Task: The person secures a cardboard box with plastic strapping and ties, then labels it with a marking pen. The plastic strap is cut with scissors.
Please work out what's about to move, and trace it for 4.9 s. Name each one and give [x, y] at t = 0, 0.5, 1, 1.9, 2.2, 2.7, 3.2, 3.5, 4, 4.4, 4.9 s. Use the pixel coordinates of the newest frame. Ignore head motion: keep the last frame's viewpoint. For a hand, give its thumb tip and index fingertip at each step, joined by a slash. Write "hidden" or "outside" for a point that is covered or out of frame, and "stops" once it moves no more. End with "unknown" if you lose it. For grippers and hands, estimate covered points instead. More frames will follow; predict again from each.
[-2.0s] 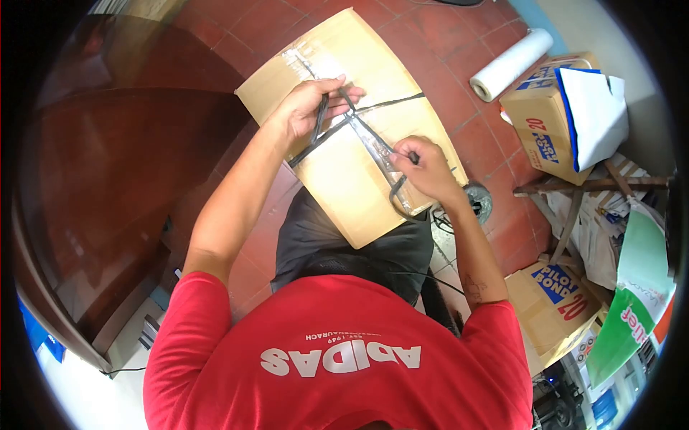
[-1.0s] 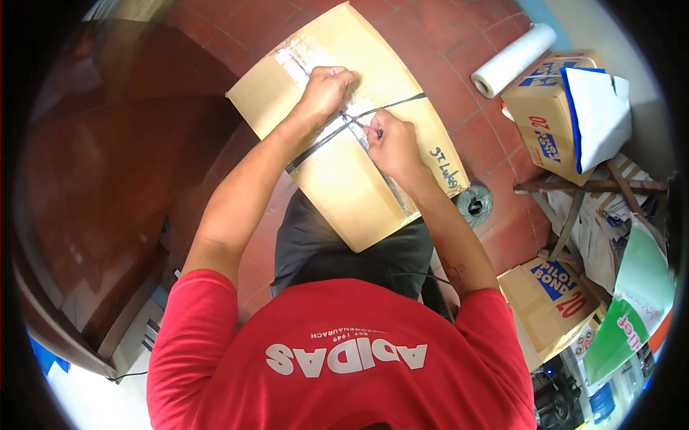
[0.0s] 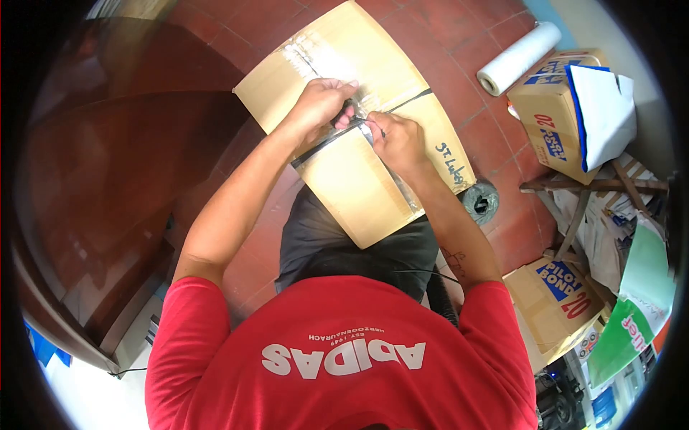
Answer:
left hand: [355, 80]/[346, 98] [346, 127]/[342, 123] [362, 136]/[364, 131] [361, 128]/[364, 114] [361, 124]/[368, 110] [356, 118]/[354, 110] [358, 124]/[355, 116] [362, 125]/[355, 116] [356, 128]/[353, 122] [353, 122]/[348, 115] [352, 125]/[345, 118]

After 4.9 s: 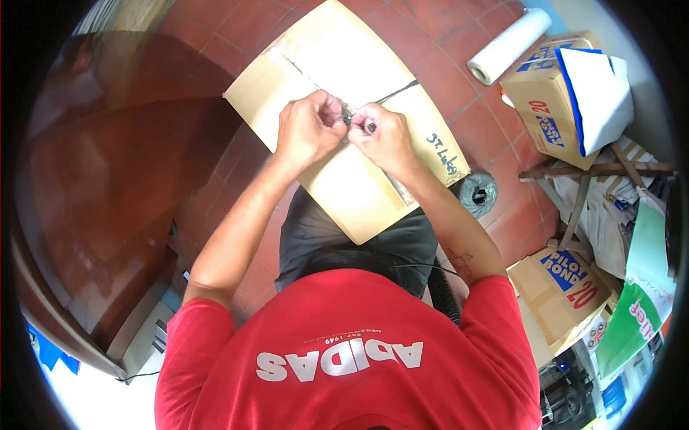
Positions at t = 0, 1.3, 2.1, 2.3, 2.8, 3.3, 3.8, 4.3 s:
left hand: [338, 120]/[331, 114] [334, 104]/[341, 102] [344, 99]/[333, 109] [347, 88]/[345, 98] [340, 77]/[333, 92] [346, 56]/[333, 71] [343, 81]/[330, 82] [343, 59]/[331, 69]
right hand: [352, 126]/[360, 123] [374, 124]/[372, 110] [366, 125]/[365, 115] [356, 135]/[357, 125] [359, 130]/[362, 121] [361, 132]/[362, 133] [346, 110]/[350, 125] [337, 138]/[356, 147]

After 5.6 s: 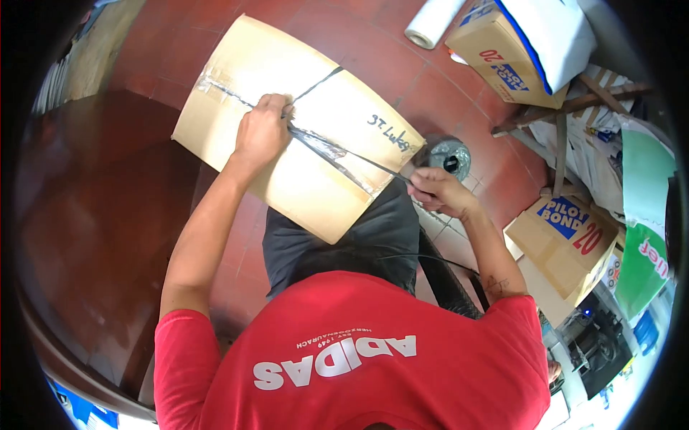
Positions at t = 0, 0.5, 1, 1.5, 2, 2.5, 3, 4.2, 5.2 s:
black plastic strap: [293, 129] [290, 131] [308, 136] [300, 140] [292, 132] [289, 133] [273, 123] [279, 116] [273, 123]
left hand: [286, 111]/[284, 106] [292, 108]/[281, 84] [313, 107]/[356, 83] [335, 86]/[328, 66] [302, 126]/[289, 111] [313, 83]/[312, 106] [273, 84]/[270, 87] [260, 95]/[268, 95] [243, 103]/[249, 107]
right hand: [415, 173]/[415, 186] [392, 150]/[396, 148] [409, 120]/[395, 118] [393, 121]/[383, 118] [391, 133]/[391, 124] [394, 129]/[389, 124] [393, 124]/[396, 121] [303, 131]/[300, 127] [347, 86]/[355, 103]

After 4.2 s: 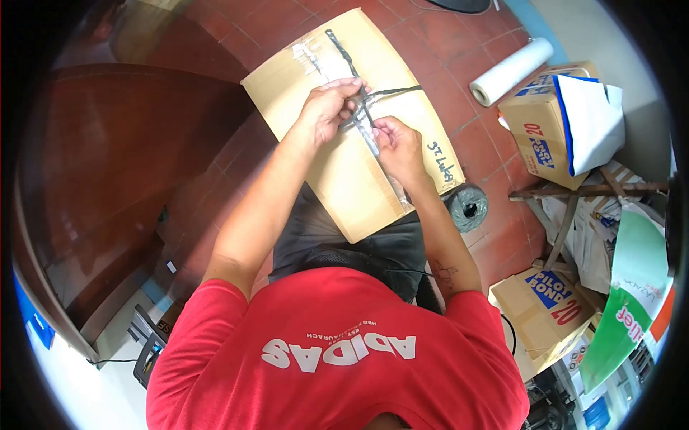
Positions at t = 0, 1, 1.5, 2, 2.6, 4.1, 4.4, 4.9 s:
left hand: [357, 83]/[363, 85] [339, 81]/[344, 88] [345, 81]/[345, 83] [353, 76]/[355, 82] [348, 76]/[349, 85] [365, 117]/[355, 115] [360, 108]/[350, 104] [354, 101]/[345, 100]
right hand: [376, 130]/[375, 125] [439, 109]/[440, 125] [453, 222]/[453, 232] [454, 197]/[453, 196] [367, 123]/[370, 116] [369, 106]/[368, 109] [361, 107]/[358, 103] [373, 106]/[373, 90]

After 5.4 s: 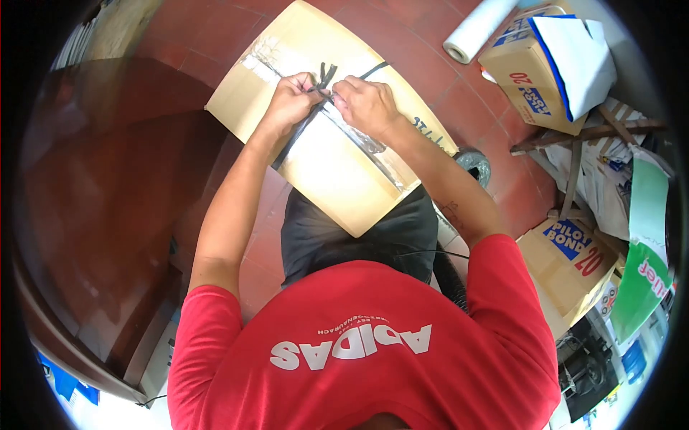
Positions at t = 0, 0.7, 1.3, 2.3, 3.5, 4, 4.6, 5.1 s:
black plastic strap: [325, 95] [328, 97] [325, 105] [312, 106] [323, 109] [322, 108] stops
left hand: [322, 93]/[311, 94] [324, 100]/[315, 95] [322, 99]/[316, 98] [311, 98]/[314, 97] [313, 110]/[322, 100] [315, 105]/[320, 97] [317, 110]/[322, 98] [319, 110]/[320, 94]
right hand: [336, 98]/[339, 91] [349, 111]/[335, 95] [340, 111]/[334, 110] [317, 111]/[316, 111] [317, 116]/[321, 110] [333, 106]/[328, 106] [316, 108]/[331, 104] [317, 112]/[331, 104]

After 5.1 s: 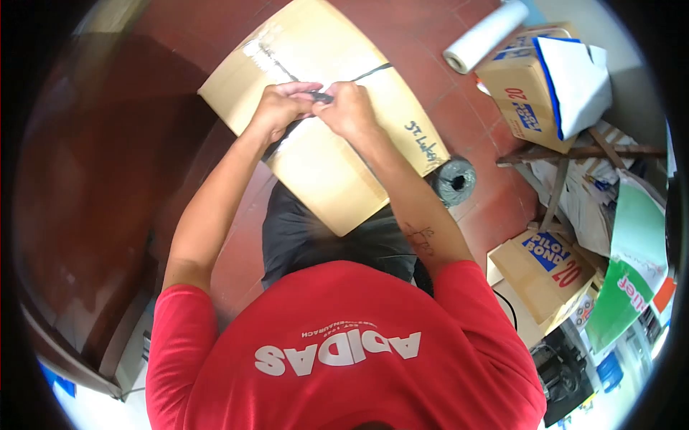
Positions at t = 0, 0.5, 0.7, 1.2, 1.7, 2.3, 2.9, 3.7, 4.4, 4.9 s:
taped cardboard box: [323, 111] [323, 111] [323, 111] [323, 111] [323, 111] [323, 111] [323, 111] [323, 111] [322, 118] [332, 122]
black plastic strap: [321, 99] [308, 96] [307, 96] [310, 100] [311, 100] [321, 105] [329, 107] [314, 99] [311, 116] [294, 131]
left hand: [316, 105]/[318, 89] [298, 90]/[297, 83] [307, 89]/[301, 86] [286, 110]/[273, 114] [274, 123]/[263, 126] [294, 52]/[298, 67] [301, 60]/[292, 64] outside outside [280, 8]/[279, 7]
right hand: [314, 106]/[329, 100] [315, 108]/[327, 100] [314, 109]/[327, 98] [335, 87]/[348, 89] [346, 75]/[362, 76] [333, 81]/[348, 105] [389, 91]/[390, 104] [459, 1]/outside [368, 48]/[370, 53] [410, 99]/[414, 95]

